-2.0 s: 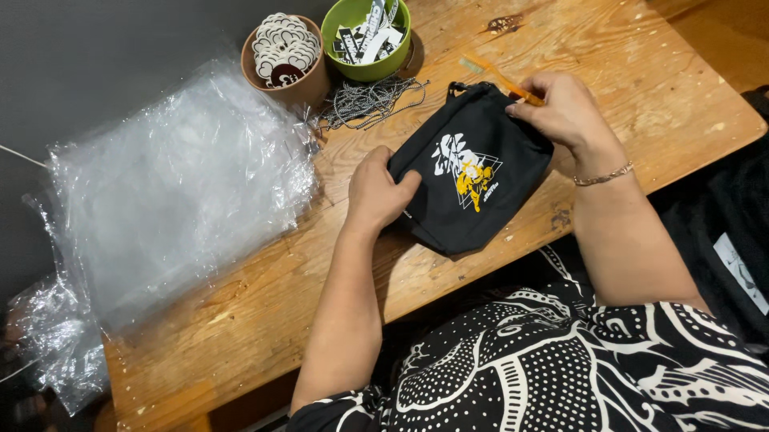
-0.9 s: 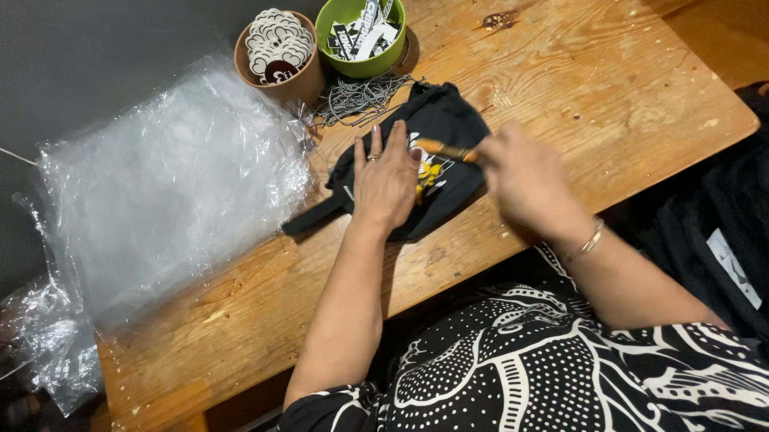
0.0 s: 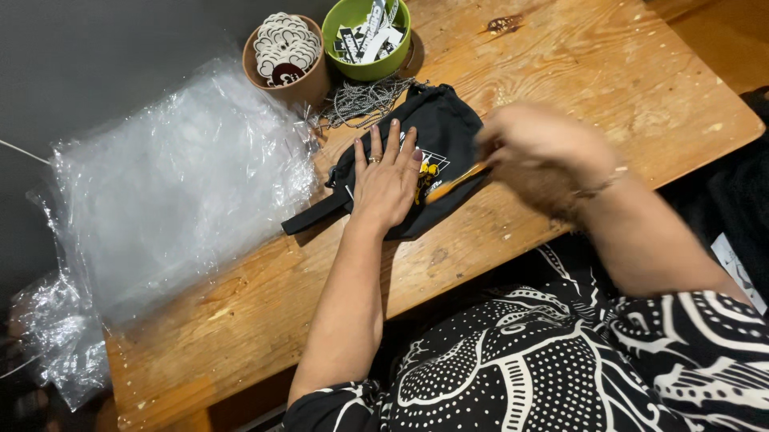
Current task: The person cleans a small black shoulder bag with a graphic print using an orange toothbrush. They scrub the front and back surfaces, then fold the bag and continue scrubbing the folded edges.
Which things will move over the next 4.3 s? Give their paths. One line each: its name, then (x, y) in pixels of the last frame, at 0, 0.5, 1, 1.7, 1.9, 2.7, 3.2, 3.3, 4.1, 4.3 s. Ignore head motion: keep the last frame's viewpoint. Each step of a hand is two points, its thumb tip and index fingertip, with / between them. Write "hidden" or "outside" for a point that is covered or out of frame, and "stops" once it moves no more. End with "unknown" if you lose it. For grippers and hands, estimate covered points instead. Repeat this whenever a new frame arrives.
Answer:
black printed pouch bag: (415, 162) (419, 160) (434, 161) (433, 160) (432, 158) (427, 159) (431, 158) (428, 157) stops
orange toothbrush: (471, 175) (520, 124) (488, 110) (463, 117) (478, 109) (463, 136) (509, 112) (493, 168) (498, 173) (448, 177)
left hand: (420, 156)/(413, 129) (427, 163)/(416, 130) (445, 174)/(408, 139) (444, 177)/(408, 156) (448, 174)/(387, 134) (446, 176)/(365, 123) (438, 165)/(406, 134) (421, 160)/(407, 134) (423, 155)/(402, 132) (424, 152)/(401, 134)
right hand: (492, 165)/(483, 160) (536, 116)/(534, 114) (505, 103)/(503, 104) (477, 116)/(479, 112) (487, 110)/(497, 103) (476, 138)/(479, 132) (531, 115)/(535, 112) (511, 161)/(513, 156) (515, 164)/(515, 155) (456, 194)/(453, 189)

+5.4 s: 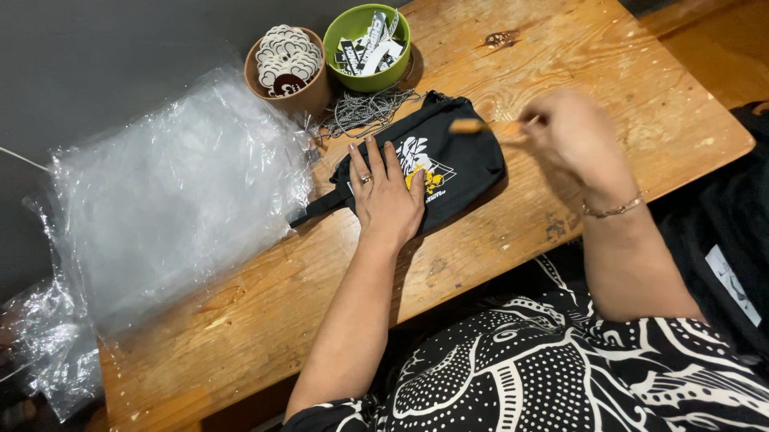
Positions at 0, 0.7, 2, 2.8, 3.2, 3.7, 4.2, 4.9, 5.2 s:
black printed pouch bag: (424, 166) (423, 165) (426, 168) (566, 148) (447, 162) (441, 167) (450, 170) (444, 170) (441, 165)
orange toothbrush: (505, 127) (472, 157) (481, 98) (695, 26) (391, 144) (460, 124) (498, 114) (464, 151) (510, 117)
left hand: (419, 171)/(386, 144) (418, 171)/(390, 144) (424, 176)/(398, 146) (424, 166)/(418, 151) (331, 146)/(396, 124) (384, 152)/(355, 128) (452, 209)/(365, 133) (448, 209)/(384, 126) (443, 210)/(384, 130)
right hand: (522, 122)/(521, 127) (487, 160)/(489, 153) (484, 108)/(497, 102) (619, 77)/(640, 51) (395, 178)/(399, 137) (481, 140)/(480, 131) (519, 115)/(516, 115) (478, 151)/(480, 150) (526, 118)/(534, 118)

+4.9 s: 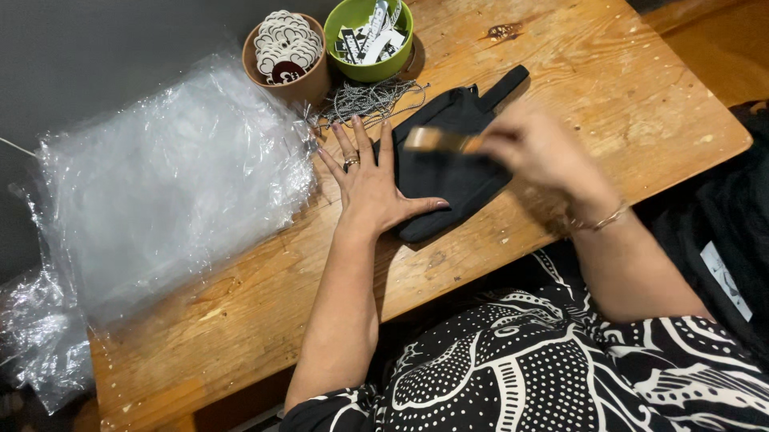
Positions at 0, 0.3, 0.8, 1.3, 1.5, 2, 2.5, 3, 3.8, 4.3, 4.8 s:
black printed pouch bag: (445, 163) (442, 158) (443, 159) (446, 159) (425, 157) (424, 151) (424, 150) (444, 150) (416, 143) stops
orange toothbrush: (465, 144) (512, 111) (505, 111) (496, 97) (432, 147) (414, 160) (416, 154) (493, 119) (476, 157) (493, 123) (499, 103)
left hand: (448, 202)/(385, 117) (443, 203)/(385, 121) (443, 209)/(383, 126) (441, 210)/(379, 118) (425, 180)/(408, 169) (424, 194)/(443, 160) (428, 189)/(440, 154) (422, 152)/(415, 129) (430, 162)/(402, 142) (430, 161)/(403, 138) (436, 164)/(404, 147)
right hand: (479, 145)/(482, 144) (528, 112)/(535, 113) (528, 117)/(534, 111) (506, 108)/(514, 104) (442, 152)/(449, 148) (427, 159)/(433, 152) (435, 147)/(437, 142) (511, 120)/(512, 121) (484, 161)/(487, 155) (511, 119)/(513, 125) (516, 104)/(530, 107)

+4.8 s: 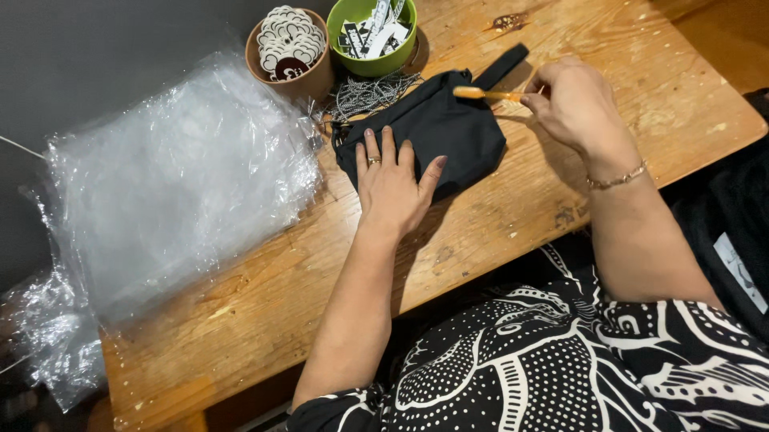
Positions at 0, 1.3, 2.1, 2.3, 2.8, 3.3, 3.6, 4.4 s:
black printed pouch bag: (423, 139) (427, 160) (425, 158) (429, 160) (428, 159) (428, 156) (421, 157) (426, 153)
orange toothbrush: (505, 96) (508, 87) (464, 159) (506, 102) (509, 96) (502, 125) (470, 180) (514, 124)
left hand: (441, 159)/(409, 142) (447, 175)/(381, 119) (457, 187)/(383, 120) (456, 185)/(387, 122) (455, 175)/(385, 122) (414, 142)/(379, 114) (426, 146)/(382, 115) (423, 144)/(384, 120)
right hand: (523, 96)/(536, 99) (523, 89)/(537, 85) (480, 158)/(484, 152) (522, 108)/(529, 105) (527, 97)/(526, 103) (527, 123)/(536, 125) (484, 178)/(489, 171) (545, 132)/(549, 125)

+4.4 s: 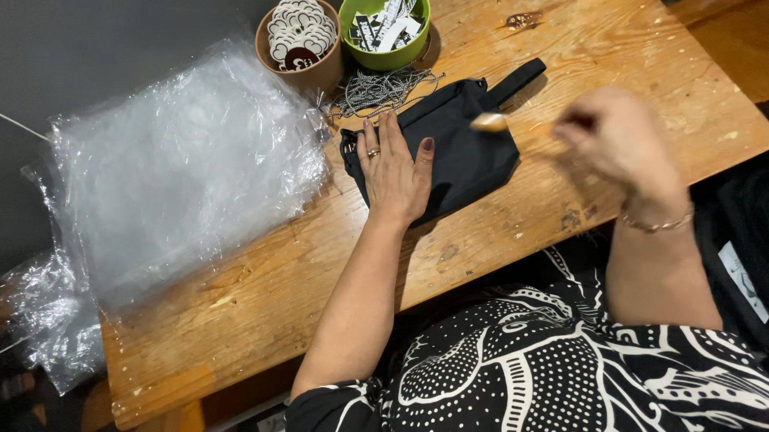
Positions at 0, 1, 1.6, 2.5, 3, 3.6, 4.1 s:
black printed pouch bag: (435, 149) (436, 152) (435, 154) (620, 76) (478, 145) (469, 158) (467, 164)
orange toothbrush: (524, 124) (526, 76) (512, 97) (456, 140) (421, 167) (562, 72) (500, 72)
left hand: (433, 140)/(393, 114) (450, 159)/(403, 119) (449, 159)/(403, 120) (408, 141)/(403, 107) (407, 140)/(382, 120) (391, 155)/(397, 133) (390, 159)/(392, 143)
right hand: (556, 132)/(560, 126) (541, 83)/(551, 88) (528, 97)/(535, 103) (629, 56)/(660, 27) (434, 183)/(437, 170) (585, 80)/(581, 85) (512, 66)/(522, 77)

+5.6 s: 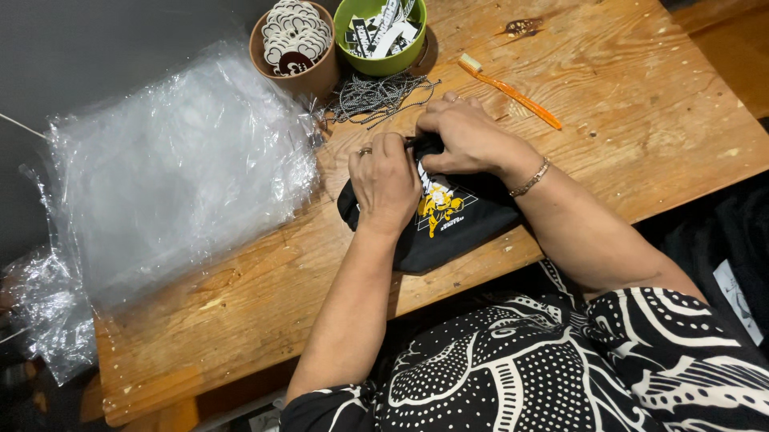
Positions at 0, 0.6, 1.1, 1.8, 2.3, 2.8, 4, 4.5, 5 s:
black printed pouch bag: (433, 202) (430, 202) (430, 203) (427, 203) (433, 201) (438, 200) (436, 181) (437, 171) (438, 169)
left hand: (408, 152)/(401, 152) (406, 143)/(401, 153) (403, 143)/(395, 154) (400, 145)/(387, 145) (405, 144)/(403, 124) (436, 160)/(425, 136) (448, 163)/(420, 125) (433, 162)/(410, 120) (431, 162)/(407, 120)
right hand: (426, 163)/(421, 139) (418, 141)/(424, 135) (405, 135)/(429, 130) (405, 138)/(430, 133) (413, 120)/(447, 134) (423, 122)/(446, 126) (424, 113)/(443, 116) (393, 180)/(410, 121) (399, 204)/(421, 131)

